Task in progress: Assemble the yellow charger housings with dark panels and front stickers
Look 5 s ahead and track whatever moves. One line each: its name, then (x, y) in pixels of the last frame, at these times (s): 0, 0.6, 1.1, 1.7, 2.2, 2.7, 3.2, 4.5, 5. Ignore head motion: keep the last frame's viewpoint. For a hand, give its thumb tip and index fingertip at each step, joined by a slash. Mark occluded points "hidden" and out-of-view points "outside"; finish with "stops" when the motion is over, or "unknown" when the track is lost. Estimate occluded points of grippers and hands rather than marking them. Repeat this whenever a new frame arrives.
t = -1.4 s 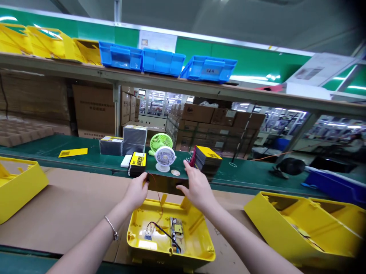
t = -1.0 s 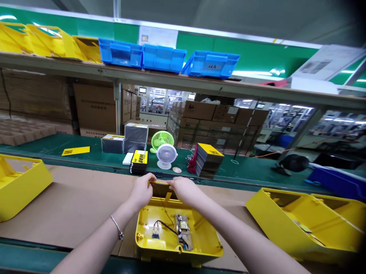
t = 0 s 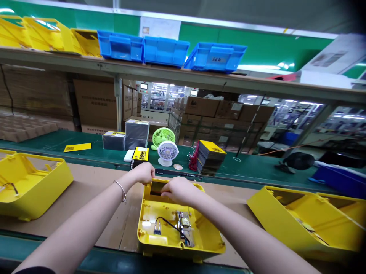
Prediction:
yellow charger housing: (178, 221) (176, 204) (174, 204) (174, 203) (174, 202) (174, 206) (180, 198) stops
dark-backed yellow QR panel: (161, 188) (175, 177) (173, 185) (174, 190) (174, 190) (177, 193) (181, 186) stops
yellow printed front sticker: (141, 154) (141, 154) (141, 154) (143, 151) (139, 156) (166, 172) (176, 236) (152, 201) (148, 194)
white 3M backing paper: hidden hidden hidden hidden hidden (167, 171) (176, 236) hidden hidden
left hand: (147, 182)/(152, 182) (143, 187)/(153, 184) (163, 183)/(158, 170) (153, 156)/(151, 159) (134, 161)/(137, 160) (147, 155)/(143, 146) (184, 214)/(181, 199) (137, 171)/(164, 168) (132, 165)/(158, 163)
right hand: (164, 193)/(164, 194) (202, 189)/(198, 191) (184, 189)/(186, 171) (185, 174)/(182, 176) (185, 177)/(183, 176) (193, 171)/(192, 170) (184, 200)/(183, 201) unknown

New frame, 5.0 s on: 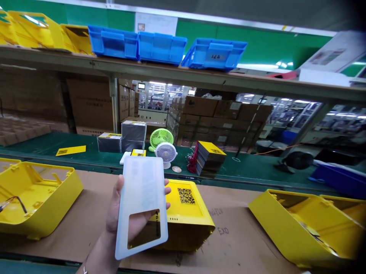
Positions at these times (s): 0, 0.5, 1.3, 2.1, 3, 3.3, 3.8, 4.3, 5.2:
yellow charger housing: (177, 215) (177, 215) (177, 215) (177, 215) (177, 215) (177, 215) (173, 218) (214, 218) (274, 221)
yellow charger housing: (297, 228) (297, 228) (297, 228) (297, 228) (297, 228) (297, 228) (297, 228) (297, 228) (348, 229)
yellow charger housing: (346, 221) (346, 221) (346, 221) (346, 221) (346, 221) (346, 221) (346, 221) (346, 221) outside
yellow printed front sticker: (142, 206) (162, 224) (175, 198) (175, 199) (173, 198) (172, 198) (173, 196) hidden hidden
left hand: (122, 176)/(154, 171) (136, 192)/(159, 180) (168, 223)/(167, 188) (150, 207)/(151, 181) (177, 210)/(170, 183) (165, 209)/(163, 182) (135, 233)/(135, 210) unknown

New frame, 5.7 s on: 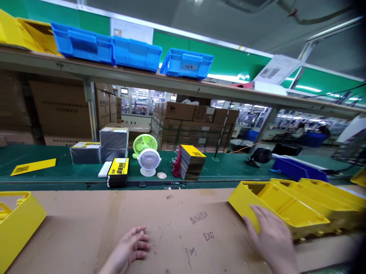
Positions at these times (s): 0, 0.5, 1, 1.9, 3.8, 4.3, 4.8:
yellow charger housing: (274, 210) (265, 214) stops
yellow charger housing: (13, 227) (13, 227) (13, 227) (13, 227) (13, 227) (13, 227) outside
yellow charger housing: (312, 204) (296, 205) stops
dark-backed yellow QR panel: (193, 151) (191, 149) (190, 148) (125, 244) (126, 251) (159, 256) (199, 217)
left hand: (143, 229)/(146, 229) (144, 226)/(146, 226) (146, 223)/(147, 225) (115, 223)/(143, 223) (120, 222)/(140, 224) (77, 247)/(84, 225) (76, 229)/(67, 218)
right hand: (245, 216)/(252, 203) (191, 157)/(193, 154) (189, 155)/(189, 156) outside (228, 267)/(232, 241) (180, 258)/(170, 245) (210, 218)/(210, 210)

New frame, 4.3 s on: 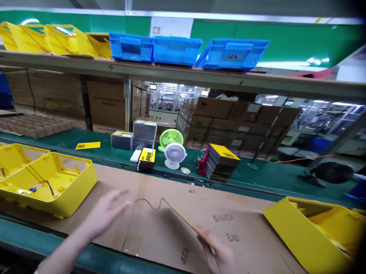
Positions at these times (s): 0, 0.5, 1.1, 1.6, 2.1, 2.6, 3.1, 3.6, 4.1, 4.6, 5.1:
yellow charger housing: (54, 183) (73, 188) (157, 221) (178, 230) (178, 230) (182, 231) (183, 229) (183, 229) (185, 219) (174, 210) (175, 208)
dark-backed yellow QR panel: (189, 225) (231, 204) (194, 186) (177, 181) (178, 184) (170, 192) (167, 192) (166, 192) (182, 180) (177, 192) (177, 193)
left hand: (125, 202)/(127, 190) (122, 192)/(115, 183) (144, 180)/(147, 172) (156, 178)/(160, 171) (155, 181)/(161, 180) (155, 186)/(163, 182) (159, 182)/(157, 186) (151, 184)/(156, 184) (150, 181)/(156, 183) (159, 207)/(161, 180) (166, 167)/(163, 167)
right hand: (203, 241)/(194, 228) (241, 216)/(241, 211) (208, 190)/(206, 184) (190, 182)/(191, 183) (194, 188)/(193, 184) (178, 191)/(171, 184) (159, 195)/(168, 196) (166, 200)/(166, 201) (206, 187)/(202, 188) (196, 209)/(194, 200) (182, 179)/(183, 180)

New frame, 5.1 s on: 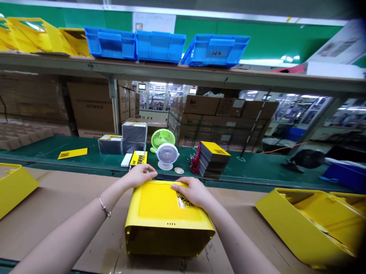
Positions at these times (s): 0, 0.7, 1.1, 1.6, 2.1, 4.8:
yellow charger housing: (169, 218) (168, 219) (168, 224) (170, 228) stops
dark-backed yellow QR panel: (169, 202) (169, 201) (169, 206) (159, 211) stops
yellow printed front sticker: (138, 158) (137, 160) (169, 193) outside outside (155, 235)
white 3M backing paper: hidden hidden (169, 194) outside (168, 270) hidden
left hand: (156, 173)/(154, 172) (132, 168)/(136, 167) (143, 167)/(138, 153) (177, 237)/(173, 205) (157, 226)/(193, 240) (129, 194)/(156, 181)
right hand: (174, 184)/(175, 184) (175, 183)/(178, 190) (184, 177)/(182, 178) (171, 222)/(170, 224) (198, 229)/(195, 231) outside/(254, 255)

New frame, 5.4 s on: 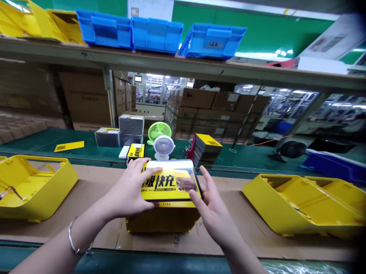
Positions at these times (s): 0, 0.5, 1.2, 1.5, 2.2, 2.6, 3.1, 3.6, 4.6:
yellow charger housing: (288, 205) (288, 205) (288, 205) (288, 205) (288, 205) (288, 205) (288, 205) (288, 205) (328, 196)
yellow charger housing: (163, 204) (163, 204) (163, 204) (163, 204) (163, 204) (163, 204) (166, 203) (212, 197) (269, 196)
yellow charger housing: (336, 202) (336, 202) (336, 202) (336, 202) (336, 202) (336, 202) (336, 202) (336, 202) outside
left hand: (156, 204)/(161, 170) (161, 207)/(162, 177) (150, 197)/(150, 170) (149, 191)/(146, 169) (161, 194)/(159, 170) (144, 190)/(145, 170) (137, 216)/(130, 192) unknown
right hand: (193, 190)/(199, 168) (191, 199)/(189, 186) (194, 205)/(189, 173) (182, 169)/(180, 169) (171, 190)/(173, 170) (187, 192)/(183, 174) (193, 211)/(189, 213) (185, 222)/(183, 204) (252, 207)/(262, 193)

